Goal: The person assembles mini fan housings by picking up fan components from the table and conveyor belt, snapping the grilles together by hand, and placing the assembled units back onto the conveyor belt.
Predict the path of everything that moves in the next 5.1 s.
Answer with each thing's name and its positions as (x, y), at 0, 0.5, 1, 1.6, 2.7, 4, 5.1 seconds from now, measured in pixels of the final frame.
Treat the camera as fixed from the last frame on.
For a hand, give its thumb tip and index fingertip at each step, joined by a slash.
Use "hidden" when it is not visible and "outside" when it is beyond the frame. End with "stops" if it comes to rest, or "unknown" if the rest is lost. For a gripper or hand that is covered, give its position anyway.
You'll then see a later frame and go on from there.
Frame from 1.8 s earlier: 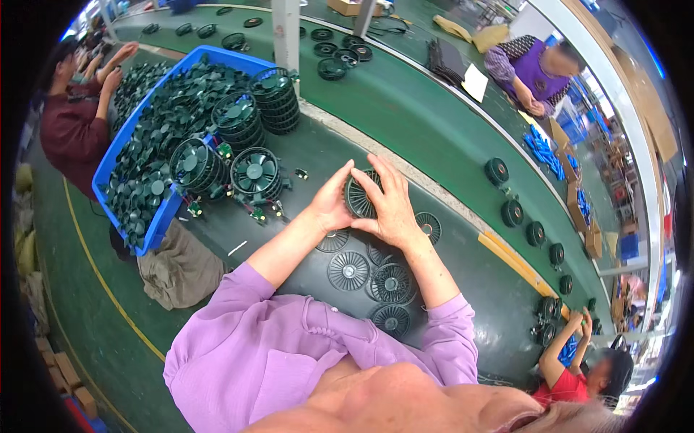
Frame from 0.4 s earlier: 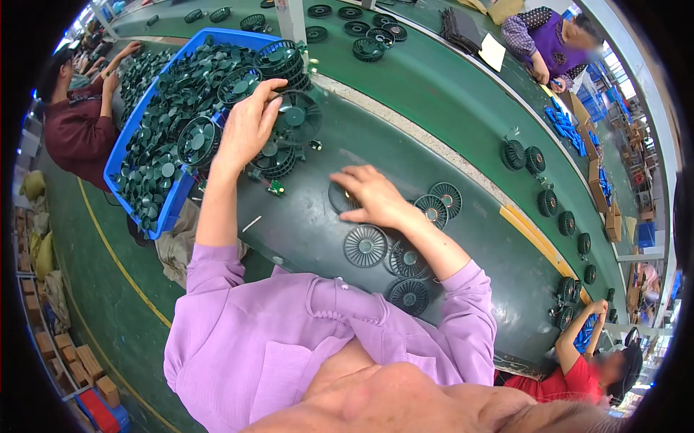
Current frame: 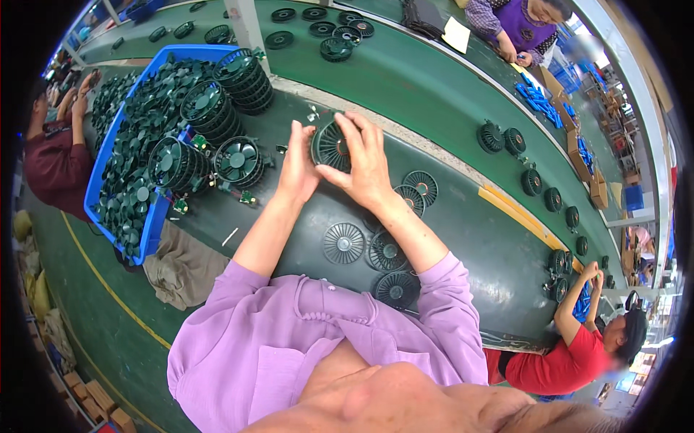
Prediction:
green fan housing with motor: (327, 149) (346, 138) (442, 122) (550, 181) stops
green fan housing with motor: (336, 49) (336, 49) (336, 49) (370, 64) (371, 126) (390, 120) hidden
round fan grille: (335, 148) (353, 139) (445, 122) (550, 181) stops
round fan grille with copper ring: (407, 202) (407, 202) (407, 202) (407, 202) (411, 130) (406, 126) hidden
round fan grille: (343, 244) (343, 244) (343, 244) (343, 244) (343, 244) (343, 244) (347, 224)
round fan grille: (388, 250) (388, 250) (388, 250) (388, 250) (388, 250) (388, 250) (386, 226)
left hand: (294, 123)/(323, 123) (322, 132)/(329, 115) (388, 99)/(381, 85) (359, 61)/(349, 57) (377, 107)/(391, 107) (408, 137)/(398, 115) (351, 246)/(377, 215)
right hand: (323, 171)/(340, 118) (336, 159)/(353, 118) (430, 121)/(455, 106) (405, 205)/(416, 178) (412, 133)/(422, 111) (429, 134)/(403, 126) (406, 202)/(413, 185)

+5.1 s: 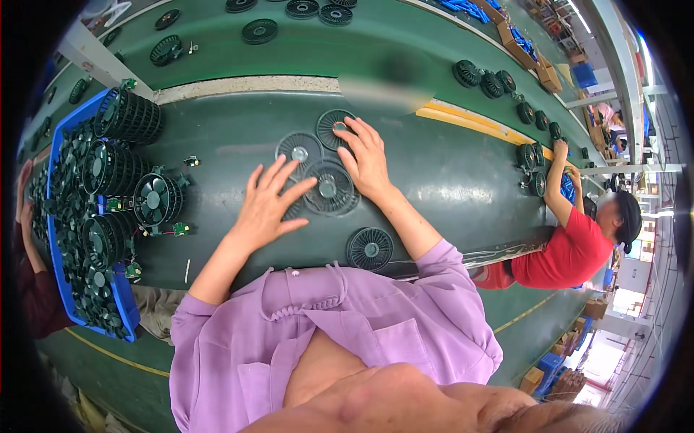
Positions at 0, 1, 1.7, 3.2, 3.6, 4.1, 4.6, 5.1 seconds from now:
green fan housing with motor: (166, 50) (166, 50) (166, 50) (166, 50) (166, 50) (166, 50) (166, 50) (284, 43)
round fan grille with copper ring: (336, 129) (318, 118) stops
round fan grille: (287, 204) (267, 181) (259, 189) stops
round fan grille: (327, 188) (299, 169) stops
round fan grille: hidden (383, 191) (369, 142) stops
round fan grille: hidden hidden (274, 55) (274, 55) (274, 55) (274, 55) (295, 58) (222, 163)
round fan grille: hidden hidden (304, 46) (304, 46) (304, 46) (304, 76) (281, 121) (281, 121)
round fan grille with copper ring: hidden hidden (379, 23) (348, 89) stops
round fan grille: hidden hidden outside outside (317, 20) (323, 88) (343, 123) (343, 123)
round fan grille: hidden hidden hidden hidden (421, 68) (421, 68) (428, 77) (369, 83)
left hand: (302, 222)/(313, 181) (277, 198)/(278, 164) (242, 96)/(236, 82) (242, 103)/(240, 90) (246, 102)/(244, 90) (260, 72)/(251, 64) (278, 61)/(277, 54) (285, 30)/(272, 19)
right hand: (340, 152)/(340, 132) (376, 202)/(381, 169) (364, 14)/outside (324, 1)/outside (333, 26)/(330, 22) (333, 80)/(311, 66) (417, 64)/(426, 54) (351, 75)/(349, 57)

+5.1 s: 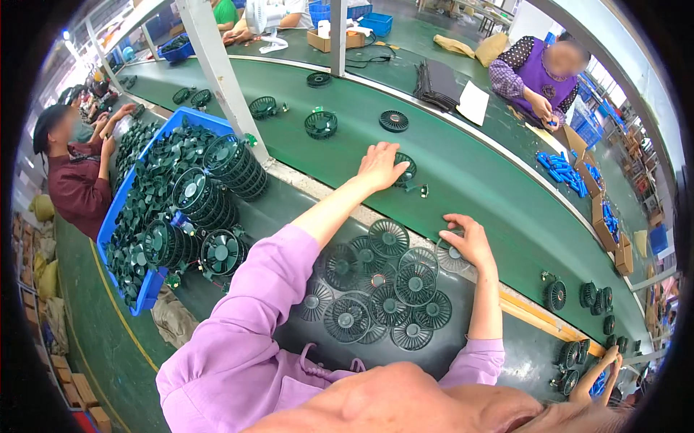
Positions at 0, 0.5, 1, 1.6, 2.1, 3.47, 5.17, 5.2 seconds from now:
green fan housing with motor: (401, 168) (394, 203) (339, 172) (338, 169) (340, 171) (380, 225) (514, 256) (514, 256)
green fan housing with motor: (321, 124) (321, 124) (321, 124) (321, 124) (321, 124) (321, 124) (424, 192) (423, 192)
round fan grille: (453, 252) (400, 286) (385, 304) stops
round fan grille with copper ring: (394, 121) (394, 121) (394, 121) (395, 151) (393, 174) (389, 227) (515, 257) (515, 257)
left hand: (403, 164)/(396, 146) (391, 185)/(395, 180) (329, 169)/(337, 172) (331, 164)/(341, 166) (331, 162)/(342, 164) (366, 192)/(380, 185) (416, 176)/(411, 168) (416, 178)/(412, 170)
right hand: (443, 235)/(448, 216) (412, 268)/(401, 249) (427, 132)/(428, 133) (415, 152)/(421, 155) (389, 166)/(403, 156) (369, 228)/(392, 199) (451, 210)/(459, 201) (451, 211)/(459, 202)

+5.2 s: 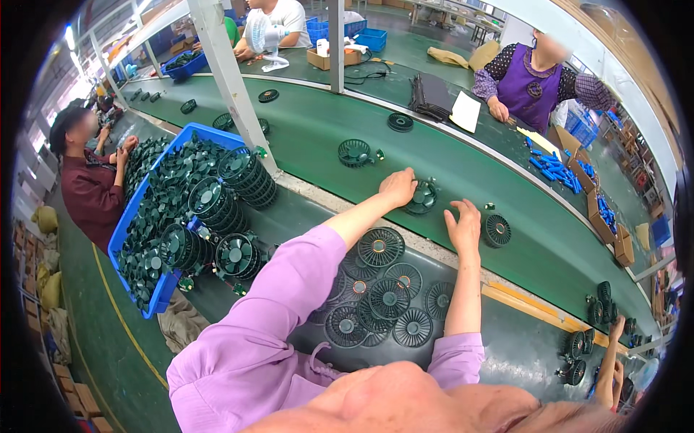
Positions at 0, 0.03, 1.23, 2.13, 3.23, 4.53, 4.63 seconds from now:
green fan housing with motor: (419, 196) (418, 196) hidden (295, 204) stops
green fan housing with motor: (354, 153) (354, 153) (300, 202) (341, 188) (322, 188) (431, 198) (439, 219)
round fan grille with copper ring: (400, 122) (400, 122) (400, 122) (382, 162) (326, 187) (433, 198) (441, 218)
left hand: (411, 183)/(406, 175) (412, 184)/(407, 177) (290, 194)/(297, 193) (325, 174)/(346, 170) (332, 177)/(340, 161) (345, 151)/(357, 133) (341, 148)/(352, 137)
right hand: (446, 212)/(453, 202) (445, 213)/(453, 204) (401, 178)/(403, 159) (403, 163)/(406, 159) (337, 216)/(355, 166) (424, 208)/(442, 182) (389, 235)/(401, 199)

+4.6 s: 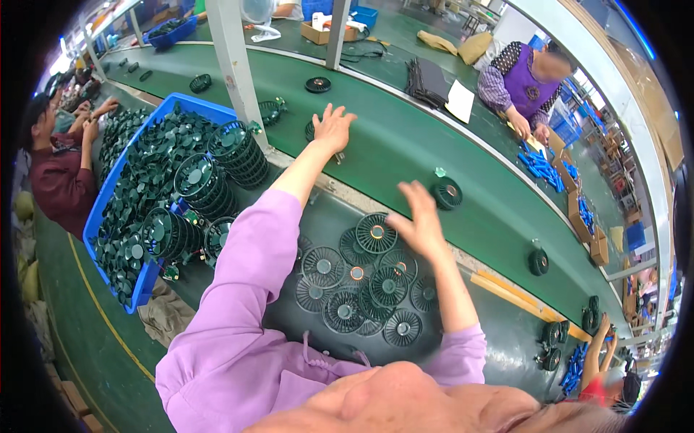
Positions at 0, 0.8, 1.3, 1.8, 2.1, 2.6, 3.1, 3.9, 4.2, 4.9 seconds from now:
green fan housing with motor: (294, 184) (294, 184) (294, 184) (294, 184) (294, 184) (290, 176) (322, 172) (329, 188) (337, 187) (446, 198)
green fan housing with motor: (314, 131) (360, 170) (346, 194) (321, 177) (391, 171) (449, 196) stops
round fan grille with copper ring: (376, 233) (390, 212) (359, 194) (333, 173) (396, 170) (452, 195) stops
round fan grille with copper ring: (318, 84) (318, 84) (318, 84) (318, 84) (318, 84) (362, 100) (373, 124) (313, 193) (320, 192) (446, 198)
left hand: (340, 127)/(353, 116) (340, 152)/(350, 157) (358, 160)/(372, 155) (357, 178)/(347, 154) (347, 169)/(340, 152) (307, 182)/(317, 169) (325, 162)/(321, 155) (349, 158)/(363, 160) (362, 170)/(361, 162) (360, 173)/(353, 155)
right hand: (389, 220)/(404, 185) (374, 230)/(398, 181) (350, 215)/(372, 160) (369, 176)/(366, 154) (396, 166)/(409, 152) (362, 117)/(371, 96) (374, 129)/(393, 117) (349, 208)/(362, 160) (376, 191)/(380, 164) (445, 195)/(464, 180)

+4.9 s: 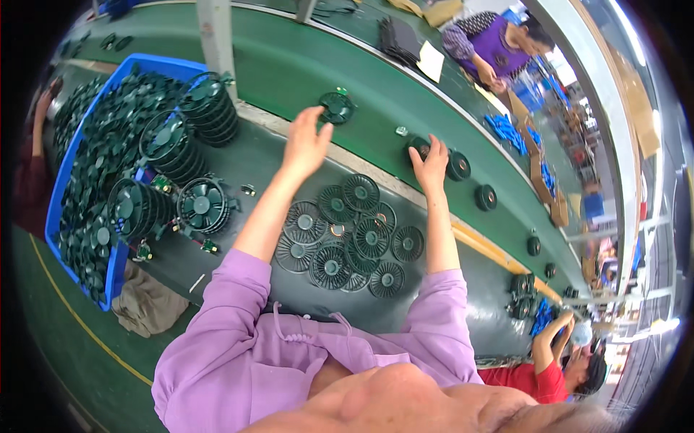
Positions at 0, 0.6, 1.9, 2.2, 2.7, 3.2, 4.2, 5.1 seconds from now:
green fan housing with motor: (419, 150) (457, 189) stops
green fan housing with motor: (336, 107) (338, 121) (332, 162) (343, 155) (374, 152) (460, 169) stops
green fan housing with motor: (172, 48) (172, 48) (172, 48) (172, 48) (172, 48) (272, 71) (345, 120) (366, 211)
round fan grille with copper ring: (421, 150) (460, 189) stops
round fan grille with copper ring: (361, 193) (366, 188) (339, 163) (345, 157) (377, 152) (465, 170) stops
round fan grille with copper ring: (337, 204) (337, 204) (337, 204) (337, 204) (337, 204) (334, 204) (382, 176) (368, 202)
left hand: (329, 127)/(320, 108) (327, 107)/(320, 102) (332, 129)/(347, 124) (357, 153)/(347, 125) (353, 144)/(339, 119) (277, 80)/(254, 67) (335, 105)/(331, 103) (344, 183)/(348, 169)
right hand: (411, 149)/(430, 134) (359, 194)/(359, 179) (352, 184)/(361, 129) (376, 160)/(357, 140) (371, 144)/(383, 128) (329, 232)/(322, 195) (377, 170)/(381, 154) (362, 223)/(364, 166)

